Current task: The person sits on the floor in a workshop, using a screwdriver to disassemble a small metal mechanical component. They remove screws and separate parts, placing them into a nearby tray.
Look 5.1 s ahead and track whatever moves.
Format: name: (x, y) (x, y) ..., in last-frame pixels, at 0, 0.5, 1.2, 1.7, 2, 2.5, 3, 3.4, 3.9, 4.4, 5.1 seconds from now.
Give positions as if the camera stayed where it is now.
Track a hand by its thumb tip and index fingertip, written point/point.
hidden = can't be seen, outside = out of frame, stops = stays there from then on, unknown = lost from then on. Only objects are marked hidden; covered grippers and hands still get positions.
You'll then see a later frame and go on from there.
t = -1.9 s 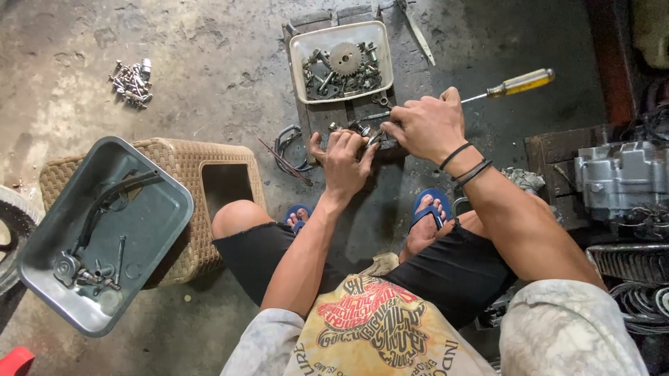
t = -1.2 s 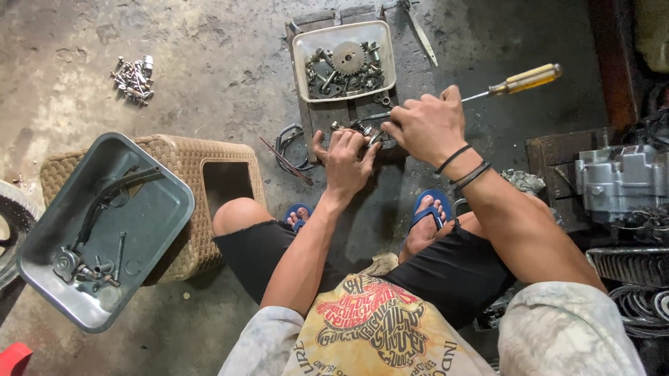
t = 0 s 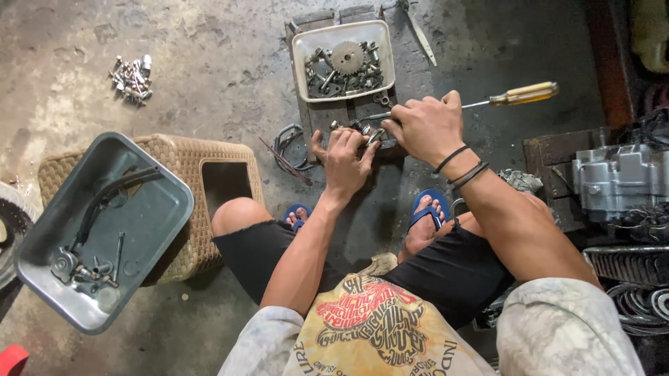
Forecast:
yellow-handled screwdriver: (486, 102) (477, 142) (480, 125) (437, 141) (440, 143) (444, 147) (462, 142) (476, 138) (492, 128) (493, 130) (496, 133)
small flanged metal engine component: (367, 134) (369, 133) (380, 128) (384, 127) (384, 128) (382, 128) (378, 124) (373, 121) (375, 124) (375, 125) (369, 122)
left hand: (376, 144)/(367, 142) (376, 142)/(366, 138) (377, 140)/(371, 130) (377, 128)/(372, 122) (374, 127)/(373, 118) (392, 142)/(374, 112) (384, 133)/(377, 113) (372, 126)/(378, 118) (389, 136)/(374, 112) (387, 138)/(368, 120) (381, 134)/(365, 112)
right hand: (389, 121)/(397, 118) (402, 119)/(401, 115) (421, 91)/(416, 87) (406, 115)/(399, 114) (400, 117)/(399, 121) (398, 122)/(395, 126) (404, 105)/(398, 114) (414, 101)/(420, 106) (402, 112)/(406, 117) stops

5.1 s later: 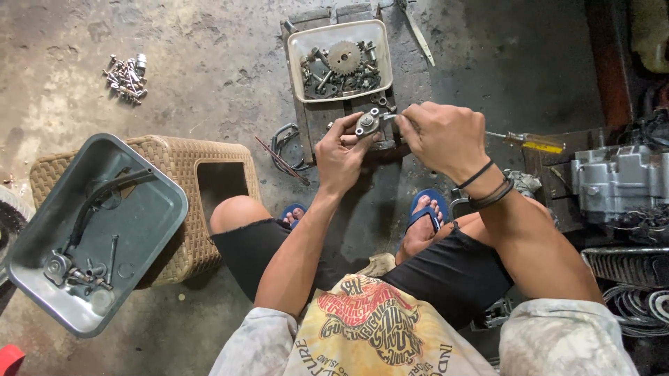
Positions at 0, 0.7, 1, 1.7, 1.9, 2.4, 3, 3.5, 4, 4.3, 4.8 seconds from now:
yellow-handled screwdriver: (495, 135) (491, 135) (492, 138) (488, 140) (485, 142) (480, 144) stops
right hand: (400, 116)/(405, 119) (394, 125)/(403, 128) (395, 120)/(403, 128) (393, 123)/(400, 127) (389, 128)/(398, 132) (386, 126)/(394, 130) (382, 127)/(388, 131) stops

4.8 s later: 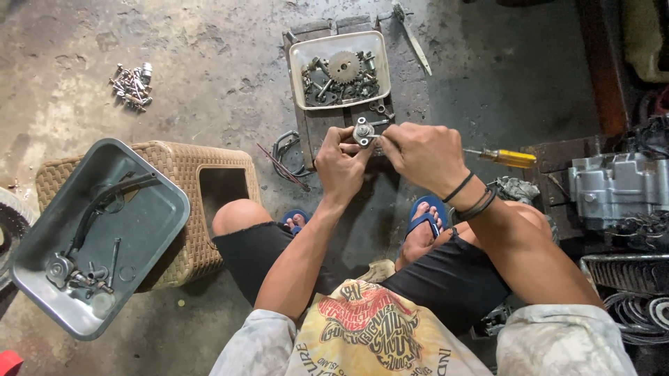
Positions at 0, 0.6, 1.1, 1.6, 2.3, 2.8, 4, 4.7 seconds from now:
yellow-handled screwdriver: (473, 151) (480, 148) (482, 150) (480, 151) (482, 148) (483, 148) (488, 146) (485, 152)
right hand: (381, 137)/(390, 142) (389, 129)/(397, 134) stops

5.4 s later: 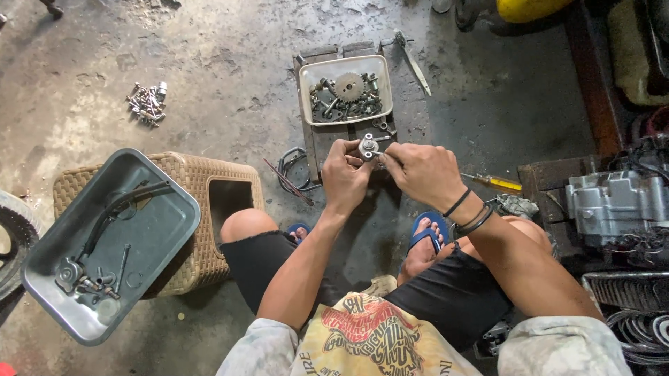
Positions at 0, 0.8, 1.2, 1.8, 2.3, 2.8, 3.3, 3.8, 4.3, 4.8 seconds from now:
yellow-handled screwdriver: (467, 175) (480, 171) (479, 171) (477, 190) (477, 173) (484, 177) (485, 183) (496, 171) (490, 163) (489, 156)
small flanged metal engine component: (369, 147) (376, 151) (376, 153) (379, 155) (376, 153) (377, 156) (379, 161) (380, 164) (380, 154) (381, 154)
left hand: (378, 158)/(359, 144) (378, 161)/(366, 142) (375, 163)/(367, 145) (376, 164)/(371, 147) (374, 162)/(366, 144) (373, 164)/(368, 149) (372, 167)/(371, 153) (376, 172)/(379, 157) (377, 166)/(372, 142) (376, 165)/(376, 141)
right hand: (386, 155)/(390, 159) (395, 149)/(400, 152) (394, 150)/(398, 154) (398, 153)/(397, 166) (395, 150)/(398, 154) (392, 154)/(401, 160) (397, 158)/(403, 162) (402, 163)/(409, 165) (407, 140)/(409, 145) (397, 150)/(405, 154)

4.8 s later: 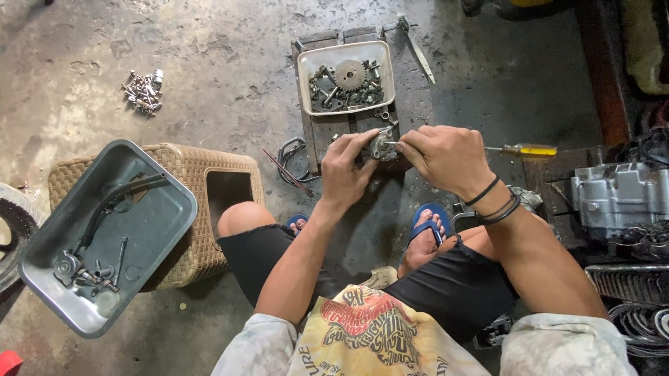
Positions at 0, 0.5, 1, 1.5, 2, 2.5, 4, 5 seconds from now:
yellow-handled screwdriver: (493, 148) (509, 152) (511, 153) (490, 152) (488, 152) (492, 154) (497, 146) (400, 103)
small flanged metal engine component: (382, 145) (382, 158) (381, 149) (381, 150) (384, 151) (386, 154) (388, 155) (333, 129)
left hand: (376, 156)/(376, 132) (375, 166)/(384, 145) (373, 160)/(375, 138) (373, 161)/(376, 139) (373, 162)/(378, 143) (376, 163)/(382, 144) (382, 165)/(387, 140) (345, 139)/(325, 121)
right hand: (398, 142)/(406, 145) (403, 154)/(416, 158) (422, 132)/(430, 128) (407, 138)/(407, 137) (400, 139)/(403, 140) (403, 140)/(407, 141) (401, 141)/(410, 144) (408, 51)/(409, 25)

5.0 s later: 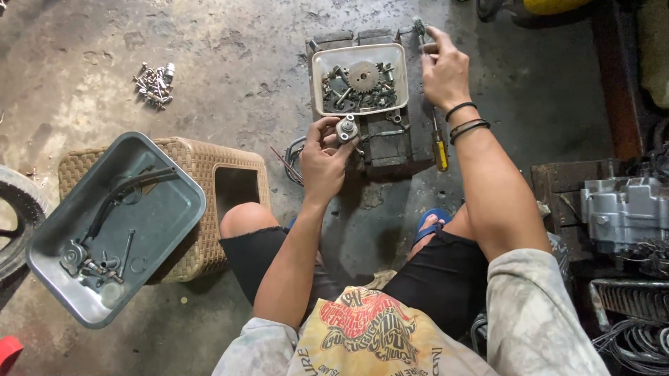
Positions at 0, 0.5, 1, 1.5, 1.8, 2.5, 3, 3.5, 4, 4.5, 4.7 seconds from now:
small flanged metal engine component: (347, 128) (342, 121) (355, 128) (358, 130) (380, 141) (389, 143) (388, 143) (389, 141) (384, 139) stops
short dark metal tool: (386, 133) (386, 133) (386, 135) (420, 117) (444, 126) (429, 136) (427, 131) (423, 140) (426, 126) (430, 123) (424, 124)
left hand: (359, 139)/(340, 120) (355, 132)/(327, 111) (369, 140)/(349, 113) (367, 140)/(355, 111) (395, 153)/(381, 120) (398, 150)/(392, 132) (399, 154)/(390, 133) (400, 153)/(390, 131) (396, 153)/(386, 129) stops
right hand: (425, 53)/(427, 27) (410, 122)/(409, 122) (391, 136)/(391, 133) (425, 125)/(420, 110) (446, 124)/(445, 115) (427, 136)/(427, 130) (432, 133)/(435, 130) (413, 142)/(416, 138) (426, 129)/(430, 125) (431, 127)/(437, 122) (418, 130)/(425, 127)

